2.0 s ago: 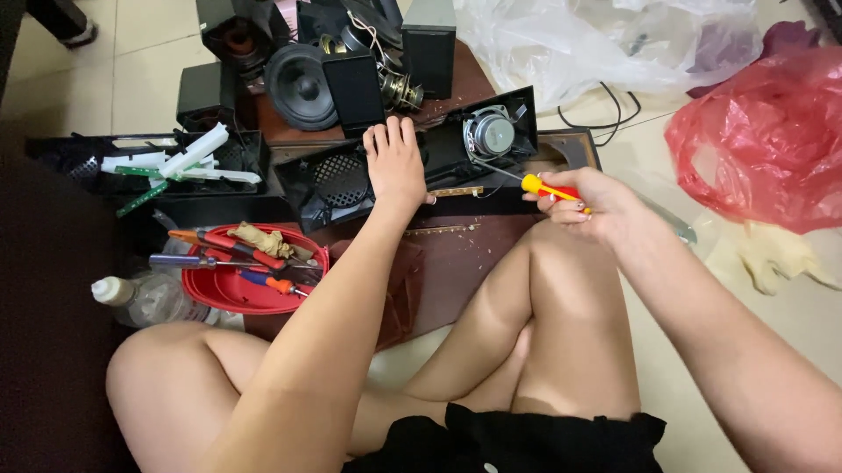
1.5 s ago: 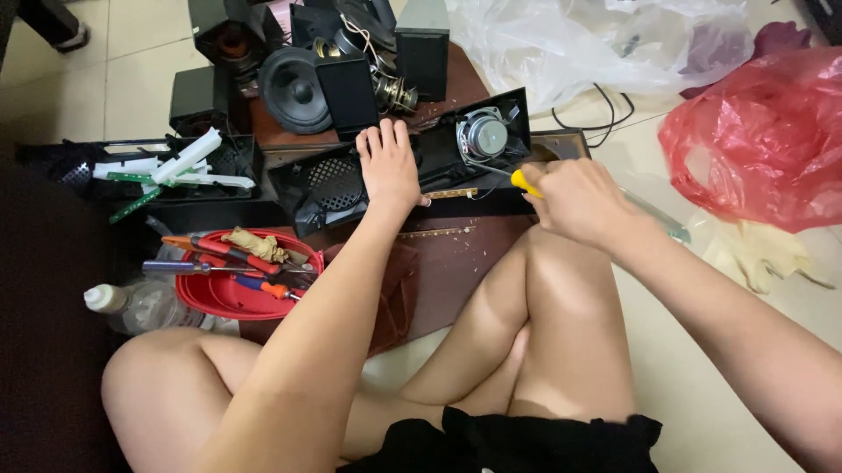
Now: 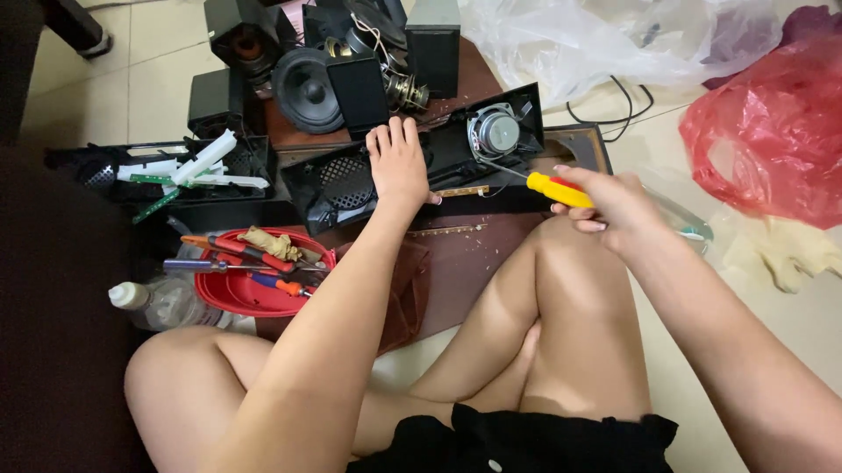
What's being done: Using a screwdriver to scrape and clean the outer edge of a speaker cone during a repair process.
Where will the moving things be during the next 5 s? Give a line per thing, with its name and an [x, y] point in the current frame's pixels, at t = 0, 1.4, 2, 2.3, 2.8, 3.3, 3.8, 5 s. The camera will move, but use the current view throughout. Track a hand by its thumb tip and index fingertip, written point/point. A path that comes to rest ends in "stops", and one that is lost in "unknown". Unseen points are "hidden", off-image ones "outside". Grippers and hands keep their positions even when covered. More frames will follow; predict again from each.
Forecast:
yellow and red screwdriver: [539, 183] [540, 181] [540, 192] [542, 183] [557, 189] [552, 193] [558, 231] [472, 243]
right hand: [554, 162]/[563, 185] [548, 184]/[565, 199] [545, 190]/[556, 205] [555, 213]/[562, 189] [568, 190]/[570, 204] [564, 204]/[575, 200] [565, 245]/[572, 238] [478, 157]/[511, 161]

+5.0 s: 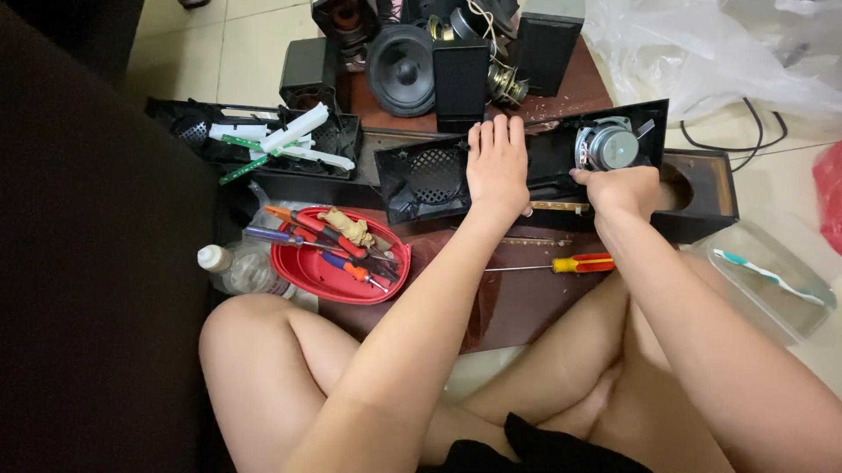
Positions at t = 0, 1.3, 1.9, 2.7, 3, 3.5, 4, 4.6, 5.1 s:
left hand: [525, 214]/[510, 130] [527, 213]/[511, 130] [524, 178]/[517, 114] [517, 297]/[513, 292] [426, 269]/[429, 272] [328, 271]/[326, 271] [311, 283]/[320, 272] [322, 272]/[326, 257] [338, 268]/[341, 259]
right hand: [575, 173]/[612, 182] [585, 169]/[602, 180] [612, 200]/[626, 208] [520, 303]/[557, 312] [536, 264]/[533, 262] [570, 255]/[570, 266] [586, 271]/[583, 276] [582, 276]/[565, 245] [578, 275]/[572, 258]

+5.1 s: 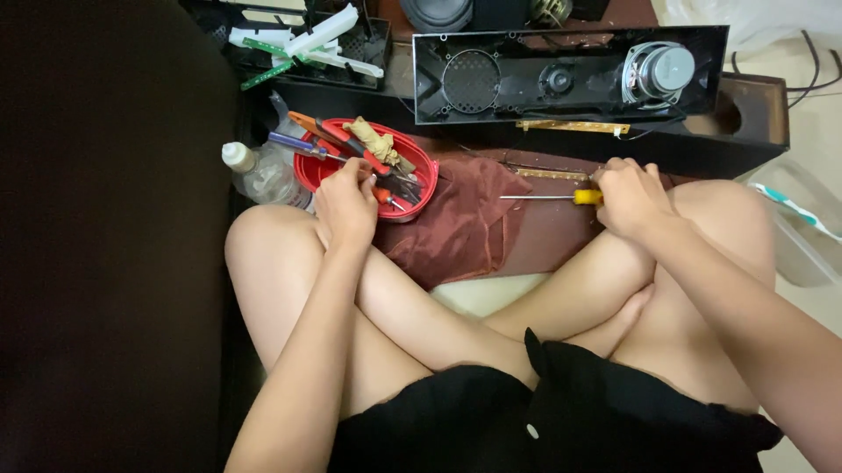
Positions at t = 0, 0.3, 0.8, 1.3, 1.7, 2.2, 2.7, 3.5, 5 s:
yellow and red screwdriver: [580, 197] [574, 167] [744, 168] [812, 182] [787, 162] [789, 147] [789, 116] [796, 68] [784, 35]
long black speaker panel with silver driver: [568, 75] [568, 75] [576, 76] [548, 88] [553, 89] [557, 92] [554, 91] [550, 90] [537, 92]
left hand: [367, 182]/[370, 172] [371, 179]/[370, 172] [585, 92]/[582, 52] [569, 151]/[593, 30] [572, 149]/[601, 38] [574, 150]/[603, 40] [571, 151]/[600, 41] [580, 143]/[604, 39] [577, 142]/[589, 36]
right hand: [607, 208]/[602, 192] [591, 184]/[596, 159] [722, 202]/[729, 182] [804, 190]/[780, 195] [805, 159]/[776, 179] [804, 145]/[780, 169] [801, 117]/[774, 141] [810, 60]/[785, 94] [794, 29]/[801, 37]

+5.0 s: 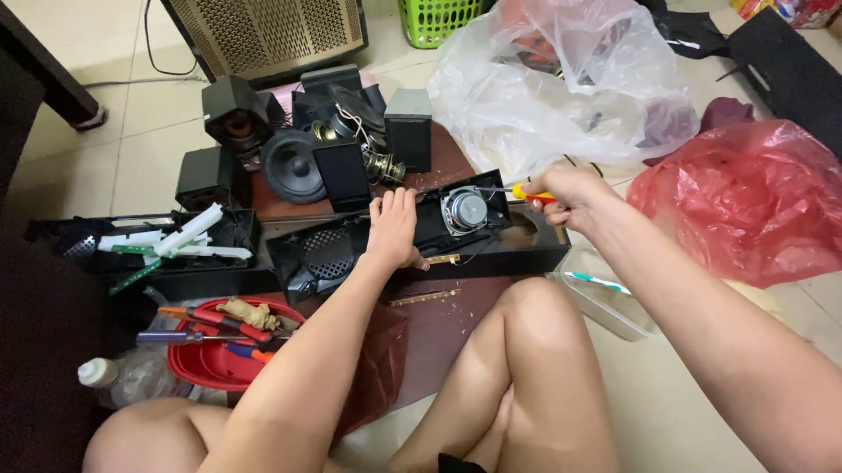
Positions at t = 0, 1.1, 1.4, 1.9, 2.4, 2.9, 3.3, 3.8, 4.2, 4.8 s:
yellow and red screwdriver: [520, 192] [517, 199] [515, 198] [518, 197] [505, 193] [522, 187] [529, 189] [527, 189] [503, 186] [519, 185]
right hand: [523, 188]/[532, 191] [523, 214]/[531, 195] [521, 221]/[521, 194] [528, 188]/[537, 206] [511, 203]/[510, 183] [529, 182]/[530, 188] [543, 206]/[537, 179] [547, 167]/[550, 184] [507, 188]/[513, 180] [531, 163]/[552, 175]

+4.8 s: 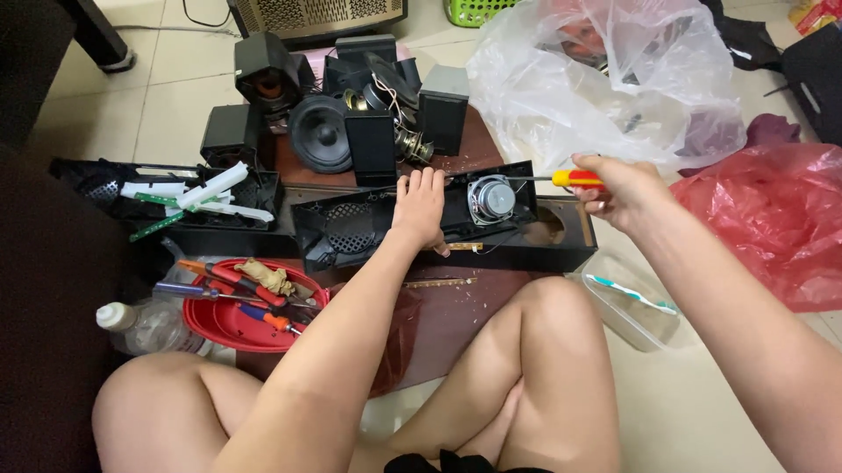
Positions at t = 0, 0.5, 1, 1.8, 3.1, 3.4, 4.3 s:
right hand: [576, 156]/[594, 171] [573, 205]/[566, 177] [587, 157]/[596, 178] [570, 170]/[586, 188] [584, 190]/[599, 166] [581, 190]/[588, 163] [581, 198]/[581, 170]

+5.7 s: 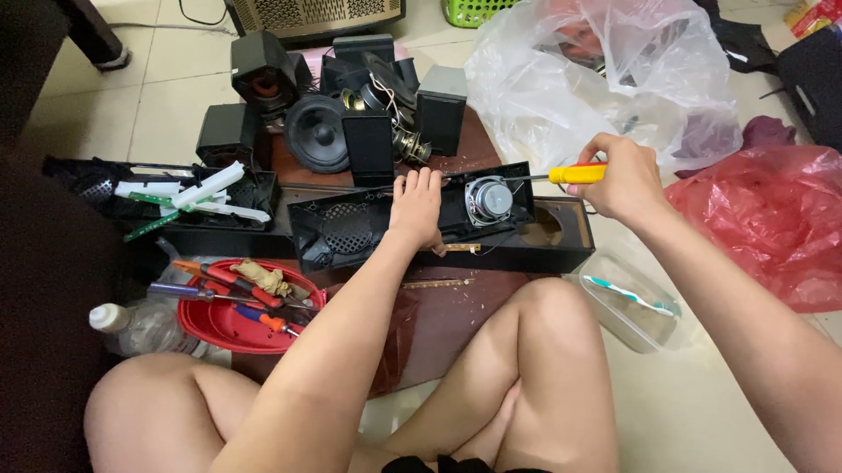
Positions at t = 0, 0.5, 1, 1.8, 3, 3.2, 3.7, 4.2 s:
yellow and red screwdriver: [556, 175] [557, 182] [556, 186] [552, 180] [560, 181] [559, 189] [571, 206] [580, 212]
right hand: [573, 190]/[582, 163] [575, 203]/[585, 181] [568, 196]/[596, 188] [560, 176]/[584, 179] [575, 184]/[589, 176] [571, 207]/[580, 183] [577, 215]/[590, 211] [583, 222]/[592, 213]

